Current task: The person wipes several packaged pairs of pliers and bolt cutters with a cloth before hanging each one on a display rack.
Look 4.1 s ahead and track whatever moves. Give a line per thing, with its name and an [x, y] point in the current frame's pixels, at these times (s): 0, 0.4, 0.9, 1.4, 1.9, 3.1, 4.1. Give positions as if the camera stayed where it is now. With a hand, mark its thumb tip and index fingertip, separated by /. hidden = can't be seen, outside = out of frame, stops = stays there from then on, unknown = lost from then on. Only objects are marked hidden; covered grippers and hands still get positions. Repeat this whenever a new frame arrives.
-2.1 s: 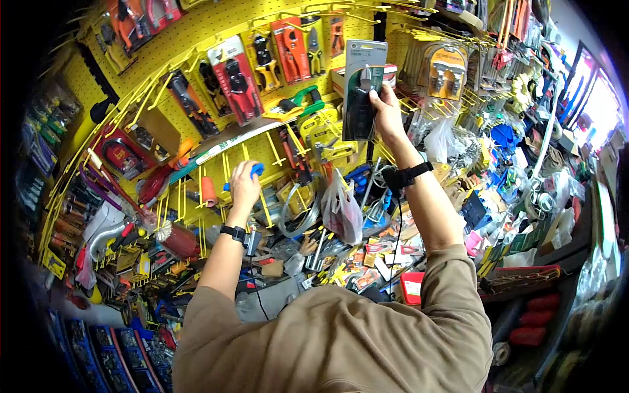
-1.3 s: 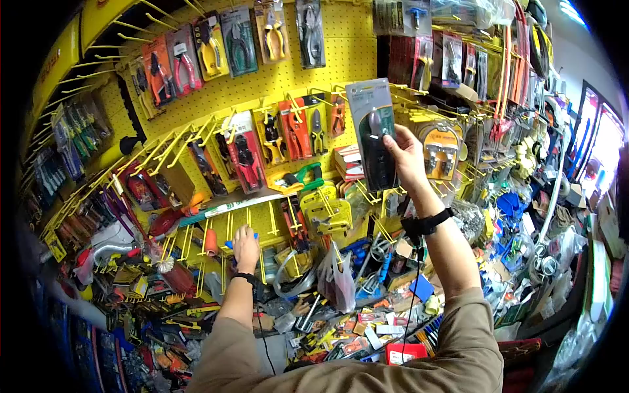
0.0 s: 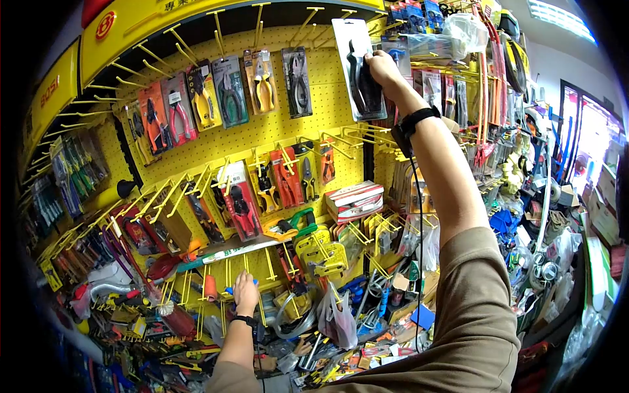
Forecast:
right hand: [366, 53]/[367, 56] [364, 56]/[363, 60] [369, 57]/[368, 61] [369, 48]/[359, 42] [367, 50]/[366, 50] [343, 56]/[353, 22] [332, 58]/[351, 19]

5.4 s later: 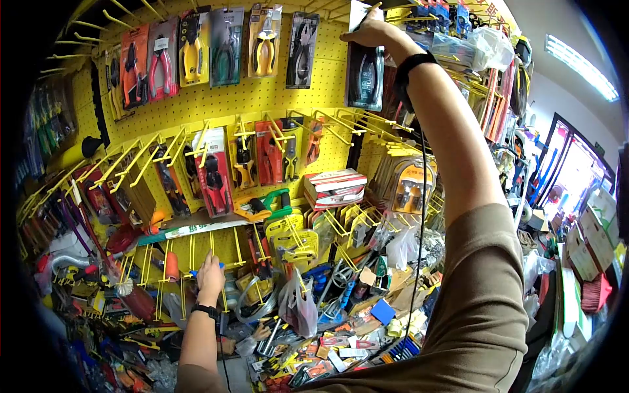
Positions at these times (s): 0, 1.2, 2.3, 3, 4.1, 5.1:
dark pliers in gray blister pack: [366, 59] [333, 58] hidden hidden hidden hidden
blue cloth: [207, 269] [210, 270] [218, 327] [325, 364] [365, 377] outside
locking pliers in brown cardboard box: hidden hidden hidden hidden [354, 344] [326, 347]
left hand: [222, 266]/[215, 258] [219, 270]/[216, 261] [210, 317]/[218, 309] [321, 359]/[325, 357] [361, 386]/[365, 377] [330, 355]/[321, 345]
right hand: [336, 39]/[367, 7] [316, 43]/[341, 22] [225, 339]/[240, 319] [332, 365]/[339, 361] [359, 383]/[359, 381] outside

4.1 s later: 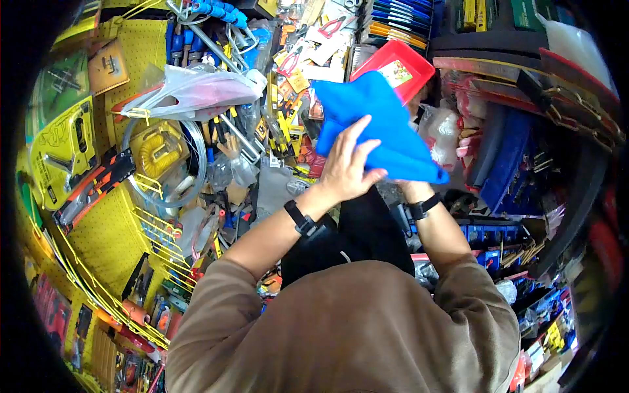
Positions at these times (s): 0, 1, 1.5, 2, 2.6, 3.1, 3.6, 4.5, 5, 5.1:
blue cloth: [378, 126] [414, 124] [404, 140] [239, 322] outside [210, 387] outside outside outside outside
locking pliers in brown cardboard box: [293, 91] [293, 77] [287, 125] [228, 305] [174, 337] [192, 366] [213, 365] [204, 372] [206, 366] [204, 364]
left hand: [388, 170]/[379, 141] [308, 80]/[286, 81] [286, 145]/[283, 137] [236, 339]/[253, 300] [199, 370]/[192, 347] [207, 392]/[194, 367] [230, 389]/[218, 357] [231, 391]/[216, 370] [223, 386]/[219, 364] [220, 384]/[217, 363]
right hand: [380, 137]/[376, 130] [413, 126]/[414, 121] [403, 143]/[404, 133] [233, 330]/[214, 309] outside [196, 382]/[181, 378] outside outside outside outside

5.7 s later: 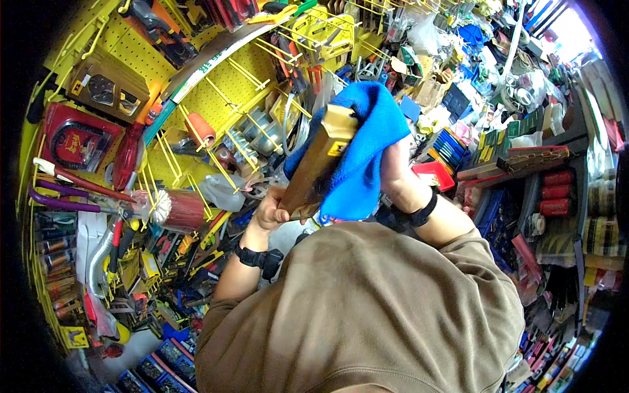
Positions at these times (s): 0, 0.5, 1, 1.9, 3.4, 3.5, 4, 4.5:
blue cloth: [364, 147] [383, 133] [330, 166] [318, 167] [419, 185] [433, 188] [443, 185] [478, 172]
locking pliers in brown cardboard box: [318, 163] [323, 159] [324, 131] [278, 118] [280, 182] [292, 183] [369, 176] [361, 161]
left hand: [284, 218]/[308, 201] [285, 219]/[314, 181] [294, 191]/[307, 158] [282, 152]/[263, 138] [272, 173]/[270, 169] [288, 175]/[284, 167] [377, 170]/[354, 150] [364, 183]/[334, 145]
right hand: [383, 103]/[348, 106] [377, 129]/[349, 117] [322, 157]/[312, 142] [293, 163]/[294, 152] [411, 190]/[411, 180] [424, 196]/[423, 191] [439, 191]/[442, 192] [384, 120]/[376, 131]

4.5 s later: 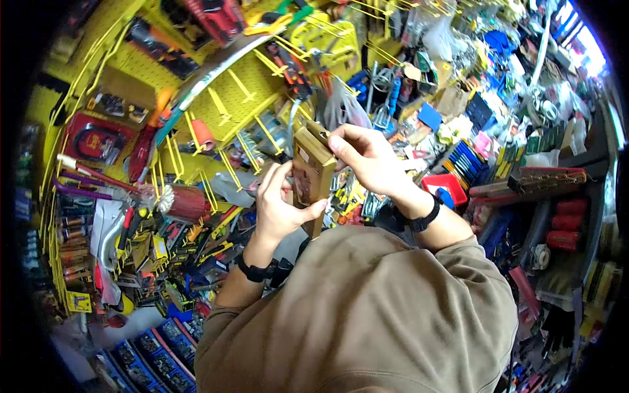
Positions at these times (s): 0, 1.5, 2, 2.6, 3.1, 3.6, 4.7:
locking pliers in brown cardboard box: [313, 177] [126, 127] [126, 120] [127, 115] [129, 104] [135, 96] [125, 98]
left hand: [322, 198]/[294, 160] [142, 176]/[142, 168] [141, 165]/[140, 160] [139, 157]/[140, 153] [137, 134]/[140, 135] [146, 124]/[142, 127] [189, 186]/[186, 185]
right hand: [329, 138]/[328, 148] [62, 125]/[66, 116] [68, 118]/[72, 109] [82, 120]/[76, 101] [89, 107]/[83, 88] [99, 112]/[91, 86] [247, 166]/[248, 159]

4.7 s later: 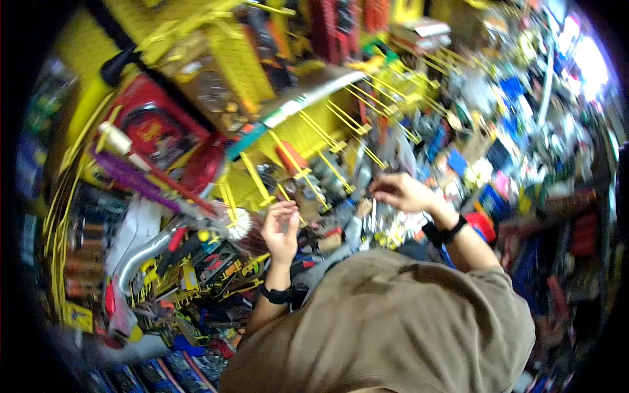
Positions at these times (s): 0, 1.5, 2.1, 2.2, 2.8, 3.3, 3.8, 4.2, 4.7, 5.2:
blue cloth: hidden [480, 234] [421, 211] [421, 222] [375, 232] [362, 240] [356, 244] [359, 241] [390, 213] [406, 196]
cutters in yellow blister pack: hidden hidden hidden hidden [395, 226] [391, 231] [393, 221] [388, 229] [419, 224] [467, 174]
left hand: [295, 211]/[291, 209] [455, 221]/[455, 216] [428, 233]/[432, 217] [426, 228]/[426, 219] [371, 231]/[367, 237] [357, 237]/[354, 244] [351, 241]/[349, 247] [358, 244]/[351, 242] [390, 224]/[386, 218] [389, 172]/[392, 186]
right hand: [376, 195]/[373, 189] [468, 237]/[469, 238] [440, 226]/[438, 224] [432, 223]/[431, 221] [389, 243]/[390, 244] [379, 240]/[386, 246] [382, 233]/[387, 234] [383, 237]/[386, 240] [426, 232]/[422, 229] [484, 184]/[475, 175]

